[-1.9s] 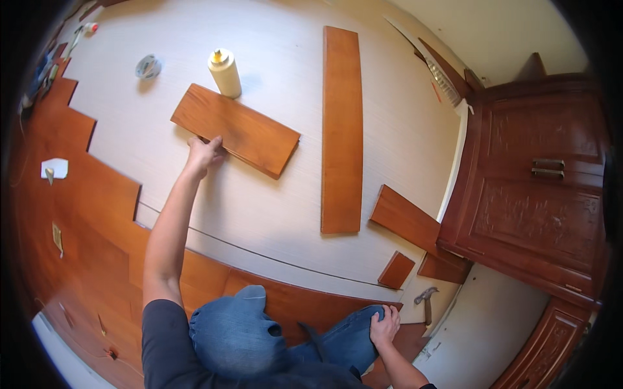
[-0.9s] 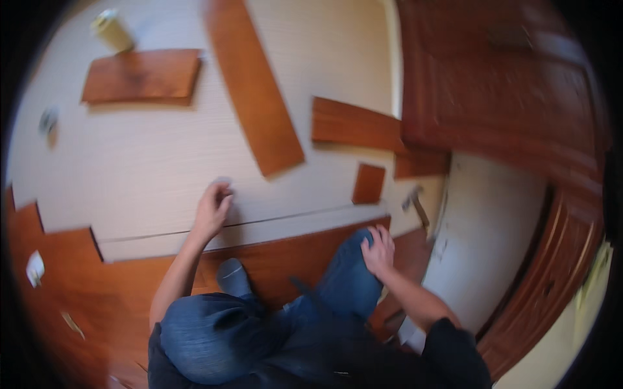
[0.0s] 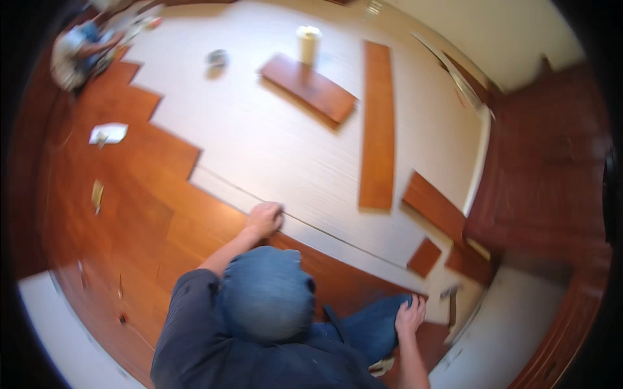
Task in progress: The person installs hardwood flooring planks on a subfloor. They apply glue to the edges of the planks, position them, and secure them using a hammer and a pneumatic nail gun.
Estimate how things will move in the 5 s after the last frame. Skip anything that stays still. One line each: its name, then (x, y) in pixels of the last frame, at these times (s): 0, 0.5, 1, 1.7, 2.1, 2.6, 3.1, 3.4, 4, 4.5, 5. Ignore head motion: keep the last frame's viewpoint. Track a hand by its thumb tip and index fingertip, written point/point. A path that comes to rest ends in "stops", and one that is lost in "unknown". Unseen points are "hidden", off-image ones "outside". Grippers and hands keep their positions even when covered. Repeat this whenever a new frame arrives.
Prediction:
bundle of long wooden planks: hidden outside outside outside outside outside outside outside outside outside (230, 19)
long reddish-brown floor plank: hidden hidden hidden hidden hidden hidden hidden hidden outside outside (248, 38)
left hand: (279, 214)/(279, 211) (284, 216)/(285, 213) (283, 215)/(282, 212) (248, 159)/(251, 153) (228, 97)/(227, 95) (229, 103)/(228, 101) (227, 116)/(226, 113) (236, 114)/(233, 110) (240, 110)/(237, 106) (237, 108)/(235, 104) (234, 105)/(232, 102)
right hand: (405, 303)/(414, 296) (351, 335)/(352, 324) (389, 346)/(388, 339) (333, 204)/(342, 186) (307, 193)/(317, 172) (354, 135)/(350, 128) outside outside outside outside/(308, 5) (297, 56)/(298, 63)

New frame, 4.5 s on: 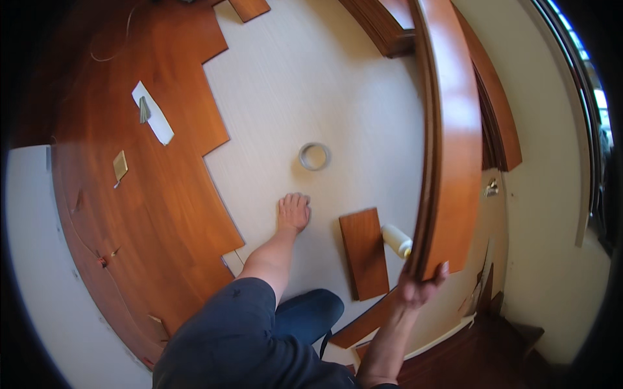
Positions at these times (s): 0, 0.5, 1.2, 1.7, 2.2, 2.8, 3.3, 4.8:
bundle of long wooden planks: (450, 126) (369, 196) (358, 205) (356, 261) stops
long reddish-brown floor plank: (455, 126) (367, 191) (358, 201) (360, 196) (357, 258) (286, 308) (284, 298) (286, 297)
left hand: (305, 208)/(306, 203) (305, 204)/(305, 199) (305, 200)/(306, 195) (305, 201)/(305, 196) (313, 197)/(313, 191) (270, 292)/(274, 289) (275, 287)/(280, 281) (257, 300)/(282, 288)
right hand: (445, 265)/(442, 241) (371, 312)/(373, 288) (370, 296)/(375, 291) (351, 257)/(389, 243) (331, 308)/(363, 293) (298, 350)/(310, 340) (290, 340)/(303, 329) (339, 347)/(339, 348)

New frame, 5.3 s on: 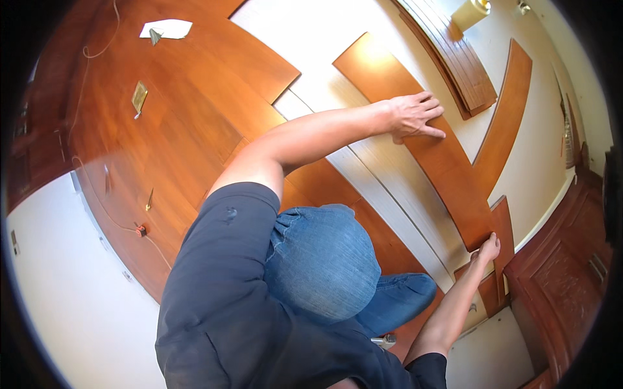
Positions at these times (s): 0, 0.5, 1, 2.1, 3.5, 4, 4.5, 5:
long reddish-brown floor plank: (433, 146) (424, 136) (433, 130) stops
glue bottle with yellow nozzle: (470, 13) hidden hidden (368, 162) (421, 178) (547, 239) (391, 155) (334, 119)
left hand: (400, 140)/(444, 135) (399, 151)/(416, 146) (448, 34)/(445, 7) (350, 151)/(368, 168) (142, 137)/(139, 110) (144, 125)/(143, 98) (132, 48)/(126, 22) (275, 49)/(278, 47)
right hand: (494, 232)/(496, 235) (406, 196)/(413, 184) (399, 196)/(409, 182) (344, 211)/(385, 189) (414, 191)/(428, 190) (545, 323)/(569, 280) (375, 152)/(398, 130) (324, 101)/(336, 94)

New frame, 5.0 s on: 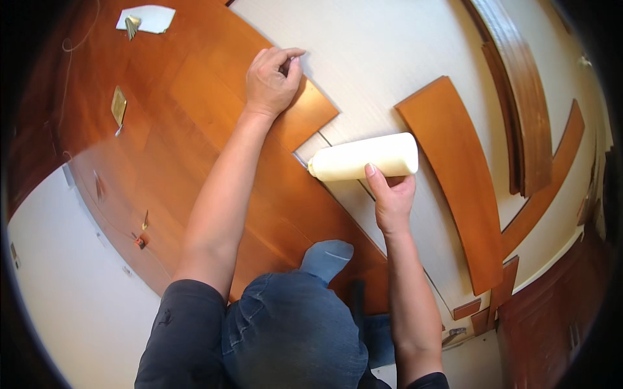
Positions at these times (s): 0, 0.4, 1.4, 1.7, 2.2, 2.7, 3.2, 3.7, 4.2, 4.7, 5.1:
glue bottle with yellow nozzle: (365, 158) (351, 137) (397, 204) (411, 227) (398, 166) (360, 158) (370, 233) (361, 226) (379, 232) (358, 154) (369, 165)
left hand: (297, 59)/(300, 56) (294, 60)/(299, 56) (299, 56)/(305, 53) (288, 46)/(295, 42) (300, 59)/(305, 55) stops
right hand: (368, 165)/(382, 149) (338, 149)/(353, 131) (489, 231)/(523, 205) (405, 224)/(440, 198) (398, 176)/(416, 147) (353, 161)/(368, 143) (351, 242)/(380, 209) (364, 232)/(359, 211) (385, 214)/(380, 190) (348, 162)/(358, 146) (359, 170)/(366, 159)

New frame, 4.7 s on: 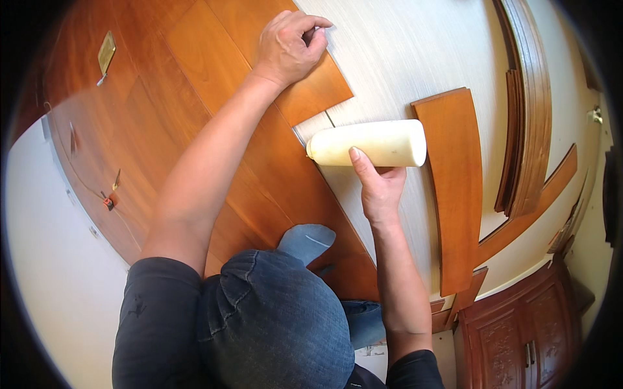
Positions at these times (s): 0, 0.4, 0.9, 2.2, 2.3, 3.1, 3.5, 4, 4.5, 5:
glue bottle with yellow nozzle: (367, 144) (378, 158) (412, 223) (431, 315) (431, 318) (428, 326) (427, 328) (425, 345) (366, 334) (369, 346)
left hand: (321, 31)/(328, 28) (323, 30)/(328, 26) (311, 23)/(316, 15) (203, 57)/(206, 48) (197, 65)/(201, 57) (199, 80)/(202, 71) (208, 92)/(210, 85) (229, 114)/(223, 111) (244, 113)/(232, 113) (426, 184)/(463, 175)
right hand: (355, 150)/(367, 135) (363, 160)/(372, 149) (387, 221)/(393, 211) (417, 304)/(420, 299) (419, 306)/(421, 302) (421, 318)/(423, 315) (422, 318)/(424, 315) (424, 330)/(431, 327) (356, 334)/(369, 327) (397, 320)/(407, 321)

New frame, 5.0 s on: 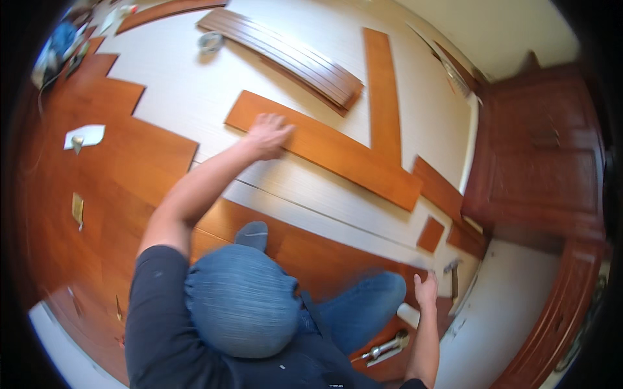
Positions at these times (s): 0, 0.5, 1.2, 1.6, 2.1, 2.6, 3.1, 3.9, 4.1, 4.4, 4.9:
long reddish-brown floor plank: (326, 148) (325, 166) (297, 195) (303, 202) (291, 207) (298, 210) (284, 200) stops
claw hammer: (454, 277) (454, 277) (454, 277) (454, 277) (454, 277) (454, 277) (440, 280) (445, 242) (385, 188) (318, 167) (312, 162)
left hand: (280, 153)/(292, 126) (288, 180)/(308, 142) (254, 212)/(274, 171) (268, 207)/(274, 164) (251, 200)/(253, 163) (249, 202)/(252, 164) (214, 231)/(210, 197) (242, 223)/(238, 198) (246, 220)/(241, 195) unknown
right hand: (417, 276)/(429, 268) (428, 213)/(423, 213) (399, 247)/(399, 253) (396, 247)/(399, 249) (405, 204)/(416, 202) (353, 211)/(369, 195) (440, 278)/(445, 278) (441, 246)/(445, 233) (396, 198)/(398, 186) (336, 172)/(339, 164) (328, 173)/(332, 164)

